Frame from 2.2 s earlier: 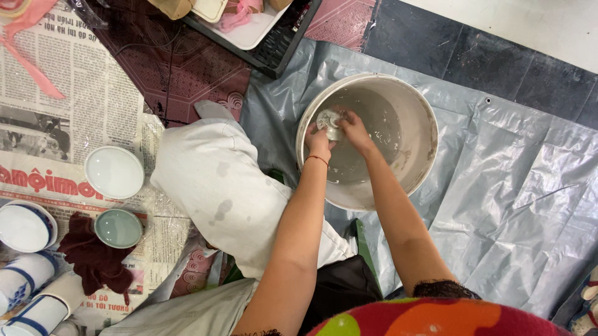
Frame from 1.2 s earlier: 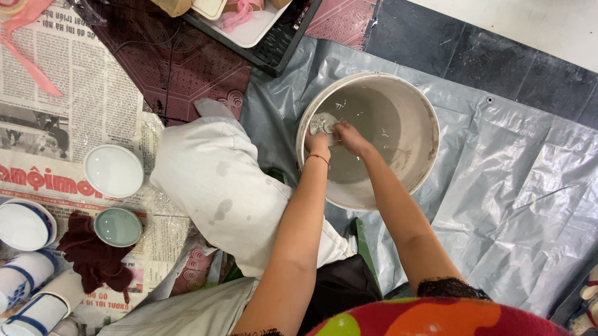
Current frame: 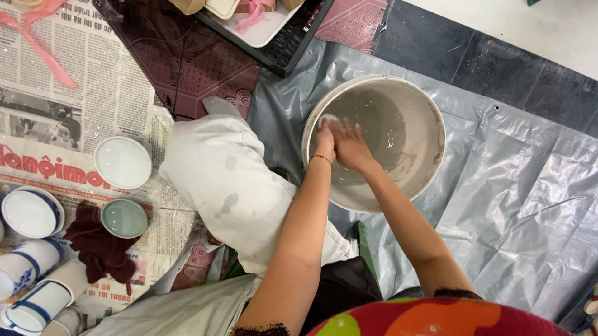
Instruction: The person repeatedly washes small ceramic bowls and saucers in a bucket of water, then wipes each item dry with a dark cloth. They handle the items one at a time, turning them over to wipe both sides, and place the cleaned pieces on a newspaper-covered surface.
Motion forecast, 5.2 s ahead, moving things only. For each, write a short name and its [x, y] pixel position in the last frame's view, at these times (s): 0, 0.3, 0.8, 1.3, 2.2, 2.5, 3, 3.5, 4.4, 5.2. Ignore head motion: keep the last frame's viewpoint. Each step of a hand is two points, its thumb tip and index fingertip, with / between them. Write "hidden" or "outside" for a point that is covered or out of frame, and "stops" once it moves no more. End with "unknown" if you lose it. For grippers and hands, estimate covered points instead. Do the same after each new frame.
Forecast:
cream patterned ceramic lid: [329, 125] [331, 133] [352, 127] [384, 128] [29, 313] outside [36, 328] [50, 309] [59, 313] [56, 309]
dark maroon cloth: [100, 248] [100, 248] [100, 248] [100, 248] [100, 248] [100, 248] [122, 267] [125, 278] [122, 269] [121, 268]
left hand: [324, 116]/[330, 124] [321, 120]/[325, 122] [335, 106]/[340, 105] [360, 139]/[359, 136] [30, 334]/outside [106, 311]/[73, 321] [106, 307]/[80, 315] outside/[54, 323] [77, 333]/[86, 316] outside/[85, 317]
right hand: [332, 145]/[327, 119] [334, 148]/[334, 146] [358, 127]/[361, 128] [379, 142]/[387, 143] [68, 316]/[66, 309] outside [33, 325]/[48, 309] [40, 295]/[39, 293] [44, 296]/[47, 299] [43, 293]/[47, 295]

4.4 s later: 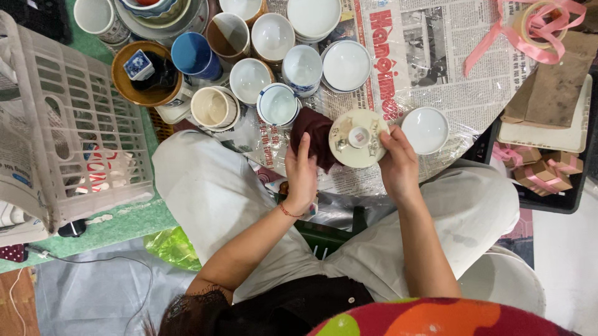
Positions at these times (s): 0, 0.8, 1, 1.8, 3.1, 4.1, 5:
cream patterned ceramic lid: [359, 138] [359, 135] [360, 134] [364, 152] [376, 144] [349, 166] [345, 160]
dark maroon cloth: [314, 137] [312, 135] [318, 135] [323, 156] [360, 171] [358, 148] [386, 147]
left hand: [304, 137]/[310, 137] [298, 137]/[302, 133] [307, 136]/[312, 133] [302, 143]/[332, 136] [335, 153]/[326, 117] [332, 144]/[350, 115] [330, 156]/[351, 122]
right hand: [387, 133]/[378, 133] [388, 132]/[378, 130] [389, 131]/[377, 129] [393, 137]/[379, 132] [406, 138]/[392, 122] [350, 153]/[359, 149] [402, 131]/[408, 128]

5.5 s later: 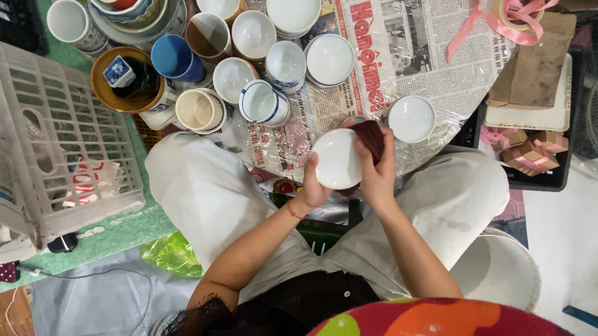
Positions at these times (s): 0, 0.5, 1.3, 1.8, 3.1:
cream patterned ceramic lid: [338, 159] [368, 134] [353, 136] [343, 136] [330, 133]
dark maroon cloth: [370, 142] [391, 151] [343, 154] [360, 143] [342, 153]
left hand: [315, 155]/[343, 129] [320, 138]/[357, 128] [325, 150]/[345, 142] [325, 142]/[330, 130] [311, 138]/[318, 127]
right hand: [359, 141]/[368, 129] [364, 155]/[387, 167] [329, 160]/[346, 153] [353, 129]/[368, 124] [348, 148]/[358, 130]

